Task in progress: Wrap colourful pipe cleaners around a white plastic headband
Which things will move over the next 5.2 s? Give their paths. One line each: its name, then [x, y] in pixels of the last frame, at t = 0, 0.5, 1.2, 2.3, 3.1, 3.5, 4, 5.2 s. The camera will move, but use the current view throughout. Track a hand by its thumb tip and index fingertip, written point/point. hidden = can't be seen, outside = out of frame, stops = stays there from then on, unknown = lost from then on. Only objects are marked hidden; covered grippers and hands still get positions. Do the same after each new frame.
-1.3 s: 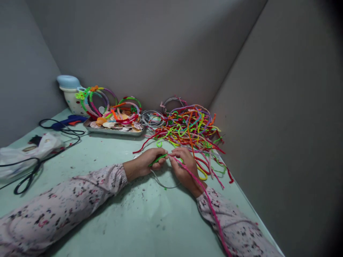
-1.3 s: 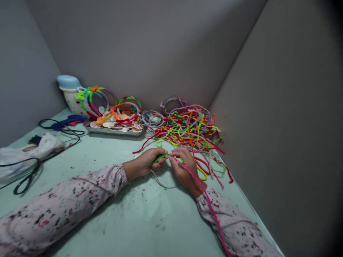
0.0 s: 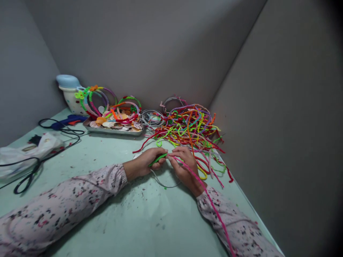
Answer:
white headband partly wrapped in green: [164, 186] [165, 185] [167, 185] [168, 186] [169, 192] stops
pink pipe cleaner: [210, 197] [209, 196] [214, 195] [217, 195] [244, 161] [202, 133] [189, 127] [186, 125]

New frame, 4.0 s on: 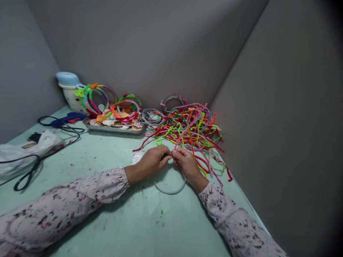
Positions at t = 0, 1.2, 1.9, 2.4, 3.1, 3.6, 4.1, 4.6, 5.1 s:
pink pipe cleaner: [190, 126] [187, 123] [183, 118] [193, 122] [183, 123] stops

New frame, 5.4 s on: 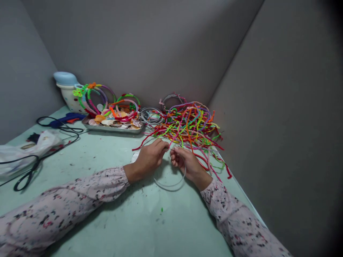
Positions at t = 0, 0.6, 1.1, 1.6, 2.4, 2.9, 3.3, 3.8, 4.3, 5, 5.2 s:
white headband partly wrapped in green: [170, 186] [172, 179] [173, 159] [168, 155] stops
pink pipe cleaner: [180, 124] [181, 125] [182, 124] [180, 129] [181, 128] [181, 128] [179, 128] [177, 128] [176, 128] stops
left hand: [166, 150]/[169, 150] [167, 149]/[170, 149] [171, 151]/[172, 146] [170, 153]/[168, 157] [170, 152]/[165, 159] [171, 153]/[168, 158] [170, 154]/[168, 158] [169, 153]/[168, 157] stops
right hand: [174, 147]/[171, 152] [175, 149]/[175, 154] [179, 149]/[178, 151] [174, 157]/[173, 158] [174, 155]/[173, 157] [175, 155]/[174, 157] [175, 156]/[175, 154] [174, 155]/[172, 153] stops

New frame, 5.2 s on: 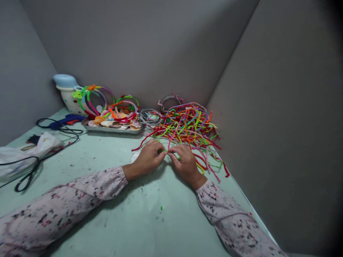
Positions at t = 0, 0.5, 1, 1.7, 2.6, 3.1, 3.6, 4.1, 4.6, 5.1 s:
pink pipe cleaner: [172, 128] [172, 128] [174, 128] [179, 130] [181, 129] stops

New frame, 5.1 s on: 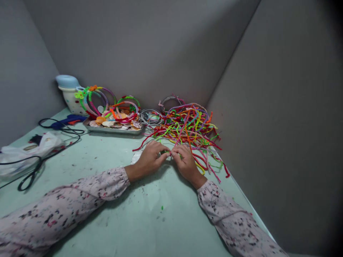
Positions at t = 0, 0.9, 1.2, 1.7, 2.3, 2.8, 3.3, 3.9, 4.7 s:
white headband partly wrapped in green: [169, 153] [168, 150] [167, 148] [165, 147] [165, 145] [168, 146] [169, 148] [169, 150] [169, 151]
pink pipe cleaner: [183, 129] [180, 135] [179, 136] [180, 140] [182, 143] [190, 154] [192, 179] [196, 180] [192, 177]
left hand: [169, 154]/[170, 153] [166, 147]/[168, 148] [165, 146]/[167, 146] [160, 140]/[161, 141] [158, 139]/[159, 139] [166, 144]/[167, 145] [168, 149]/[170, 149] [168, 151]/[172, 151] [168, 152]/[171, 152]
right hand: [173, 152]/[171, 155] [168, 157]/[168, 152] [169, 156]/[170, 154] [171, 158]/[171, 154] [168, 165]/[167, 160] [172, 153]/[170, 147] [176, 153]/[173, 149] [173, 154]/[171, 149] [173, 153]/[171, 152]

